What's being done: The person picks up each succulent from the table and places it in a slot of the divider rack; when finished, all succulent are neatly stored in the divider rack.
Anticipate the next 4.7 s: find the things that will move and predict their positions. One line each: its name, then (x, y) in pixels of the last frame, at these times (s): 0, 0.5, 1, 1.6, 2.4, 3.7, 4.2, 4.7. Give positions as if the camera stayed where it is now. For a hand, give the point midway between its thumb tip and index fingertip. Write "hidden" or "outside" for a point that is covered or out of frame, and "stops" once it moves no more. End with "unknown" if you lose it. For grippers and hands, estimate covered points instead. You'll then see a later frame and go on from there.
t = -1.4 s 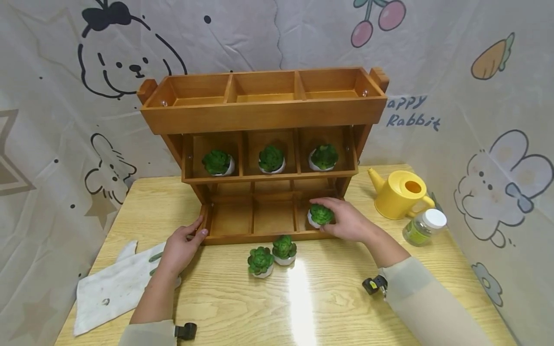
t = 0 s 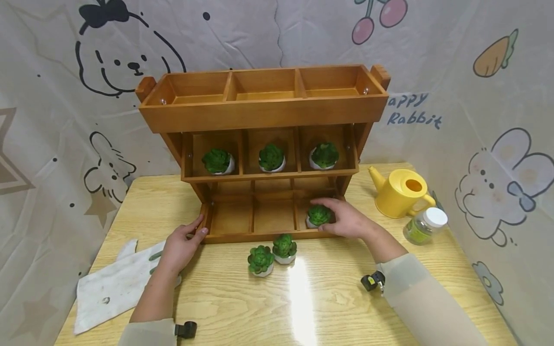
right hand: (314, 214) (309, 212) (301, 218) (290, 230) (283, 242) (281, 249) (282, 249) (282, 242)

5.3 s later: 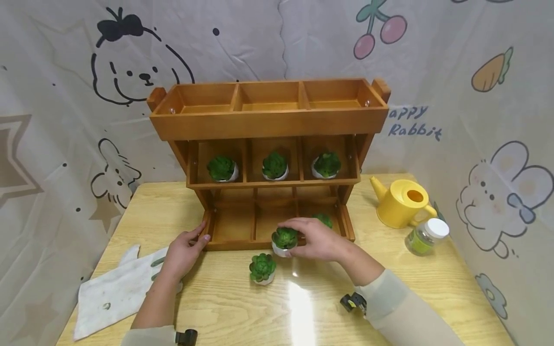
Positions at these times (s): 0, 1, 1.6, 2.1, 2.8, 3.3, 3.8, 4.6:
green succulent in white pot: (285, 240) (279, 226) stops
right hand: (281, 238) (277, 223) (274, 222) (273, 226) (274, 224) (276, 221) (275, 223) (270, 239)

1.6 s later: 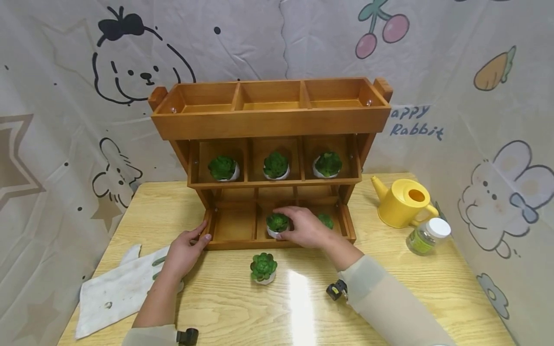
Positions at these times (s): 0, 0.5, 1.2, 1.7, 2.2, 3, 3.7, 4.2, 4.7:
right hand: (275, 222) (274, 225) (275, 224) (277, 221) (276, 223) (271, 239) (266, 253) (262, 263) (260, 264)

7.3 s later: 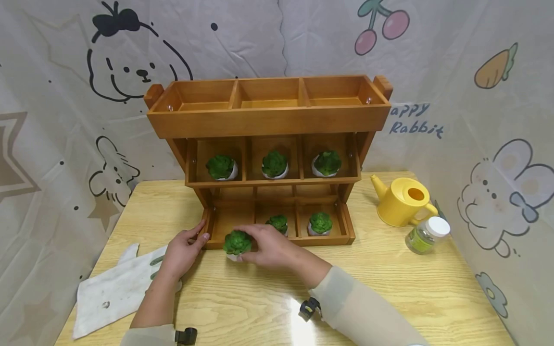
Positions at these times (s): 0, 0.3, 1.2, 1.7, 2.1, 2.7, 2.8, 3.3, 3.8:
green succulent in white pot: (237, 245) (235, 238) (229, 226) stops
right hand: (235, 241) (233, 233) (230, 220) (229, 221) (229, 223) (232, 222) (232, 222) (238, 222) (250, 227)

